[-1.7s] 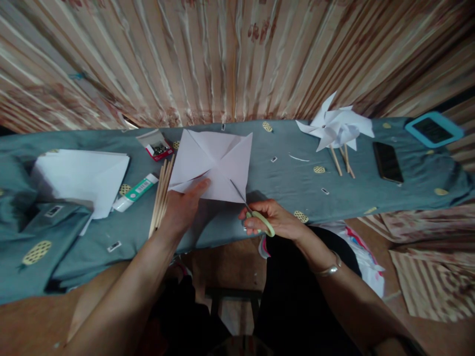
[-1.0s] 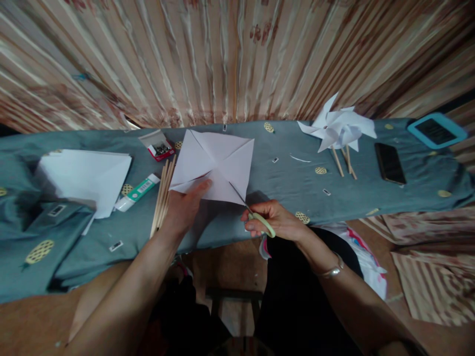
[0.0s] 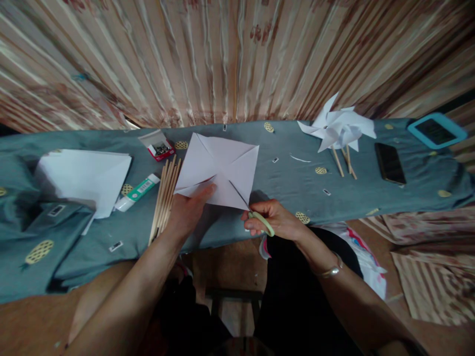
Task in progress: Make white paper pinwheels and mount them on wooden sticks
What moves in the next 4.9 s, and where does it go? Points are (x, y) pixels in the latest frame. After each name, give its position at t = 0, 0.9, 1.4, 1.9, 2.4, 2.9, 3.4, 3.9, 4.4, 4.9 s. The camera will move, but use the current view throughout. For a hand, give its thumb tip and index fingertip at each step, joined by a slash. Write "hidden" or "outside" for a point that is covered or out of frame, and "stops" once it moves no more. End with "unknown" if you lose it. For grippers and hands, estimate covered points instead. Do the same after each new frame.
white paper square with diagonal cuts: (220, 170) (224, 175) (223, 175) (227, 189) (230, 201) stops
scissors with light green handles: (252, 211) (254, 213) (255, 213) (276, 203) (282, 184) (278, 178) (278, 169) (280, 173) stops
green and white glue stick: (140, 190) (140, 190) (140, 190) (140, 190) (140, 190) (140, 190) (140, 190) (140, 190) (143, 190) (204, 208)
white glue stick cap: (123, 205) (123, 205) (123, 205) (123, 205) (123, 205) (123, 205) (123, 205) (123, 205) (151, 212) (185, 221)
left hand: (216, 184)/(208, 169) (221, 186)/(218, 179) (220, 187)/(215, 178) unknown
right hand: (242, 229)/(245, 227) (242, 231)/(245, 226) (241, 229)/(246, 226) (264, 217)/(271, 216) (274, 193)/(280, 182) (279, 188)/(284, 175) (278, 175)/(274, 170) (248, 176)/(247, 167) (242, 178)/(240, 169) (199, 213)/(199, 198)

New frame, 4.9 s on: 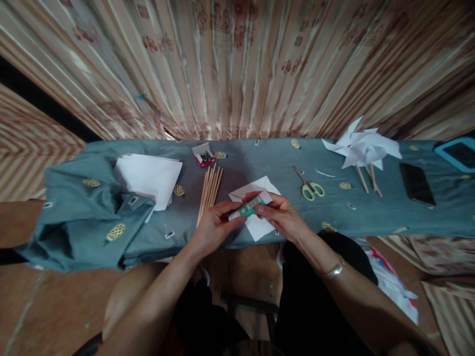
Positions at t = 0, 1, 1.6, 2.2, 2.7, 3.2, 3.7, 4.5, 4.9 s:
green and white glue stick: (252, 206) (288, 188) (279, 193) (275, 195) (272, 196) (271, 199) (272, 202) (275, 202) (275, 199)
white glue stick cap: (235, 216) (181, 200) stops
left hand: (249, 217)/(248, 206) (238, 209)/(244, 198) (268, 233)/(270, 215) stops
right hand: (255, 209)/(249, 198) (282, 185)/(282, 189) (268, 199)/(273, 194) (265, 201)/(269, 197) (262, 203)/(266, 197) (262, 206)/(263, 199) (264, 208)/(263, 202) (267, 209)/(266, 201) (267, 205)/(267, 198)

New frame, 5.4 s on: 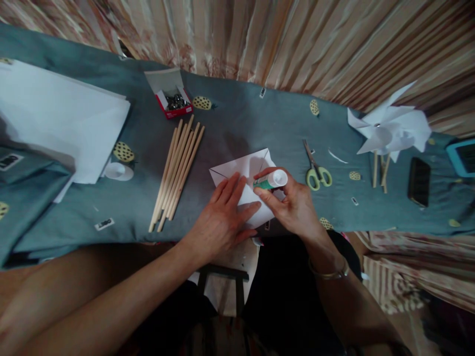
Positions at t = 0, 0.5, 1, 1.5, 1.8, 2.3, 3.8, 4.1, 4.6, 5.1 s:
green and white glue stick: (269, 181) (264, 183) (293, 170) (285, 171) (271, 179) (258, 192) (142, 151) (143, 158) (147, 158) (147, 158)
white glue stick cap: (120, 172) (120, 172) (120, 172) (115, 172) (173, 183) (216, 192) (113, 165) (118, 177) (122, 175) (122, 175)
left hand: (253, 231)/(261, 203) (254, 231)/(261, 202) (248, 225)/(256, 191) (123, 177)/(110, 150) (177, 191)/(178, 167) (220, 202)/(218, 186) (135, 163)/(125, 150) (162, 186)/(135, 145) (235, 230)/(242, 211) (237, 225)/(247, 214)
right hand: (255, 190)/(257, 180) (251, 193)/(253, 183) (306, 158)/(290, 165) (296, 165)/(285, 163) (278, 182)/(272, 173) (264, 198)/(257, 184) (275, 195)/(270, 186) (266, 215)/(258, 202) (261, 237)/(262, 209) (266, 234)/(268, 206)

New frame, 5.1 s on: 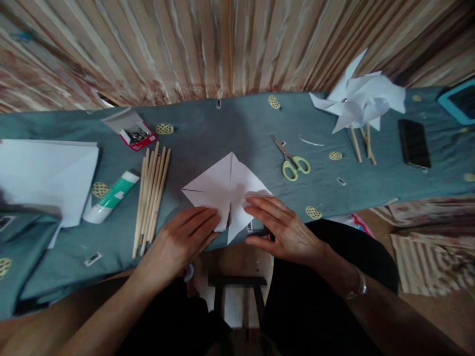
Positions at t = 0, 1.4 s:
left hand: (213, 236)/(223, 223) (221, 226)/(228, 221)
right hand: (247, 238)/(243, 211) (238, 210)/(236, 208)

